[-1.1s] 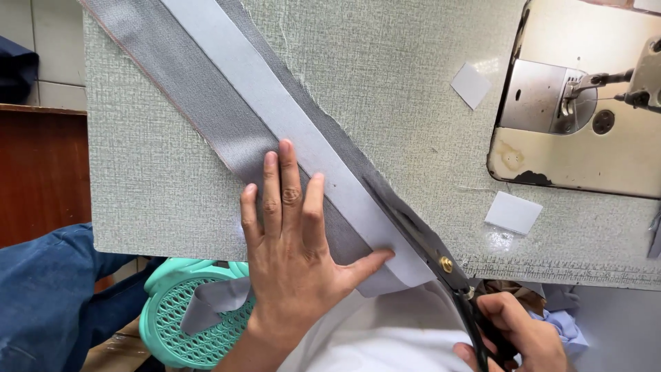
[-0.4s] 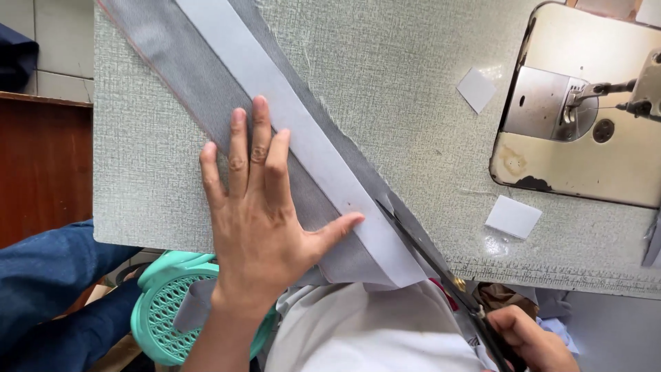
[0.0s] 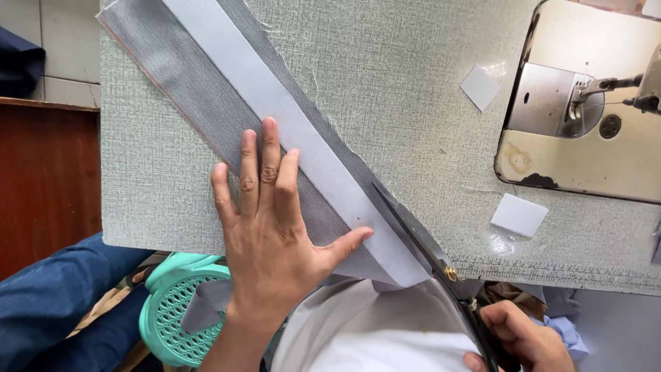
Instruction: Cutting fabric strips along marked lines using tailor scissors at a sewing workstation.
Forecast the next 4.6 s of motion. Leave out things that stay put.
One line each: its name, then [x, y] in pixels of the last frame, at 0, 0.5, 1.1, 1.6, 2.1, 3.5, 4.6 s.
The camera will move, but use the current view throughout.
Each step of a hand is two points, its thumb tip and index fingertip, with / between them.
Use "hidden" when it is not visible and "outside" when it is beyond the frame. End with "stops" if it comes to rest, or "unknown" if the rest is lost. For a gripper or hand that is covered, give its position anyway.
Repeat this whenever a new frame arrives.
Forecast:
black tailor scissors: [450, 279] [441, 271] [440, 273] [429, 265] hidden [393, 260] [364, 242]
gray fabric strip with white interfacing: [277, 126] [272, 135] [274, 154] [287, 172] [285, 197] [282, 201] [278, 190]
left hand: [373, 229]/[296, 156] [369, 233]/[301, 172] [360, 223]/[291, 186] [370, 243]/[301, 204] [337, 221]/[254, 153] [350, 233]/[262, 179] [351, 232]/[264, 179]
right hand: [463, 357]/[476, 334] [451, 346]/[462, 325] [451, 350]/[468, 324] [441, 344]/[451, 318] unknown

